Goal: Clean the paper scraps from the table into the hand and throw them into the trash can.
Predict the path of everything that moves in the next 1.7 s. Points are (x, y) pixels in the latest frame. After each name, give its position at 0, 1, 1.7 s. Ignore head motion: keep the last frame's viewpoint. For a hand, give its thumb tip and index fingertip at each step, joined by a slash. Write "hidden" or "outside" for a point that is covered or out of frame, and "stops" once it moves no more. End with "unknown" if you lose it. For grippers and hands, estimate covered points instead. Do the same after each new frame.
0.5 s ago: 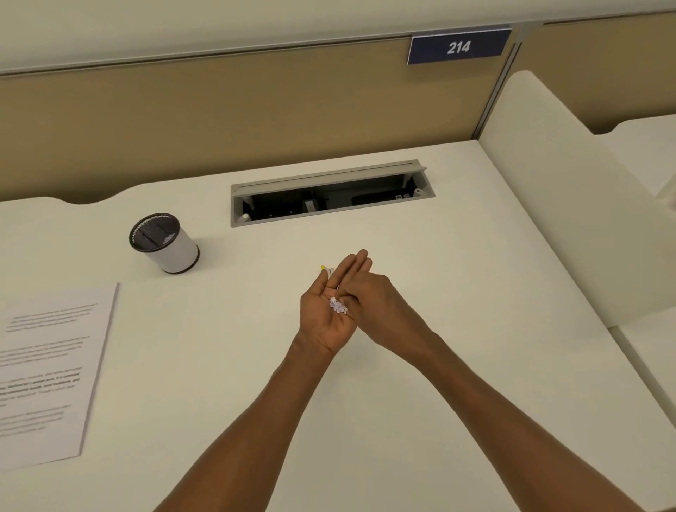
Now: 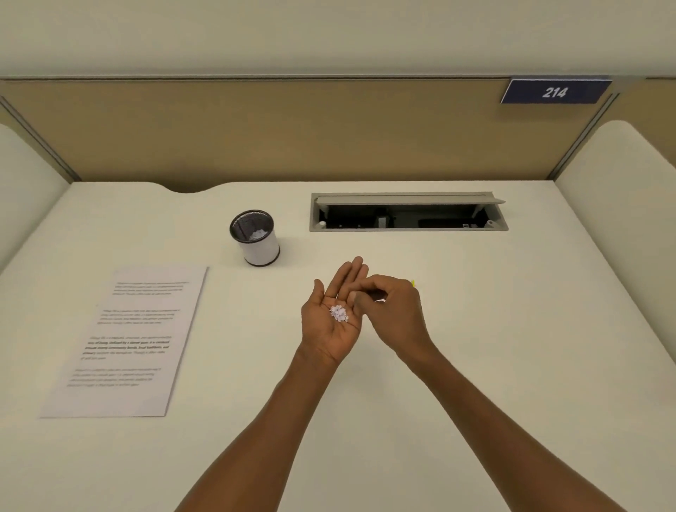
small white paper scraps: (339, 314) (229, 219) (251, 229)
left hand: (327, 280)/(361, 270) (208, 189)/(246, 185) (222, 172)/(264, 183)
right hand: (359, 297)/(348, 291) (292, 261)/(306, 244) (287, 265)/(299, 257)

